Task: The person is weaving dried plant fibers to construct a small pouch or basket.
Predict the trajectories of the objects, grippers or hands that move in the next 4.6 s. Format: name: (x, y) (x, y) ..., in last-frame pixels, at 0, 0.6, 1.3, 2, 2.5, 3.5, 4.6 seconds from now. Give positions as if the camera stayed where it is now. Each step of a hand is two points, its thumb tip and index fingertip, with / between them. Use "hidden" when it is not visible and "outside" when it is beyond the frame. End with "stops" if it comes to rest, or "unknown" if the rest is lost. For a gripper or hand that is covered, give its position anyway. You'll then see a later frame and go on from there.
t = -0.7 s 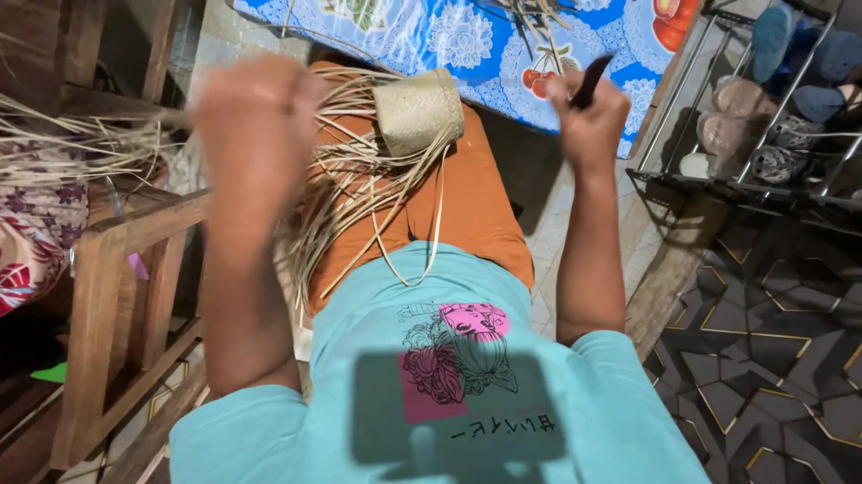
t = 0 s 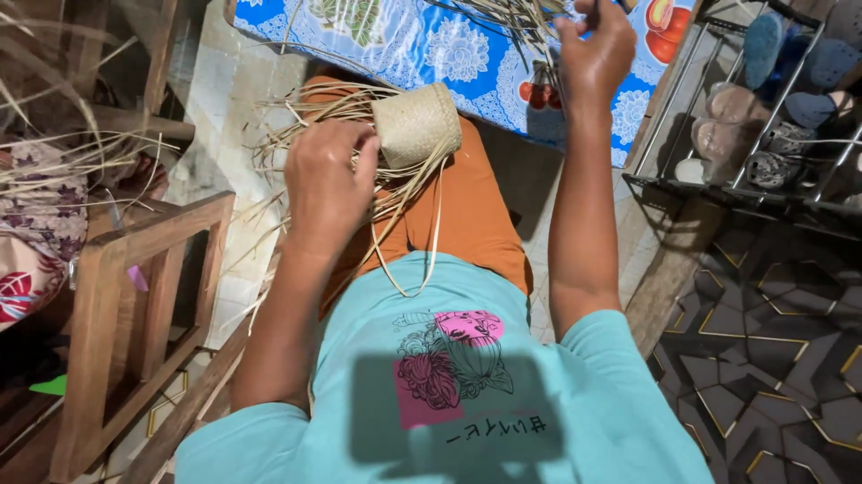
small woven fiber pouch: (416, 125) (417, 118) (416, 117) (411, 115) (407, 116) (402, 113) (413, 116)
small dark knife: (530, 113) (488, 126) (461, 138) (457, 133) (437, 142) (426, 141) (485, 186)
bunch of fiber offcuts: (544, 34) (554, 72) stops
left hand: (374, 139)/(370, 133) (431, 152)/(417, 166) (433, 145)/(428, 158) (434, 143)/(441, 151) (423, 146)/(433, 154) (415, 143)/(425, 149) (439, 189)/(435, 196)
right hand: (563, 19)/(573, 13) (461, 139)/(458, 127) (459, 148)/(453, 134) (466, 153)/(457, 153) (440, 166)/(439, 160) (437, 171)/(435, 165) (450, 190)/(445, 176)

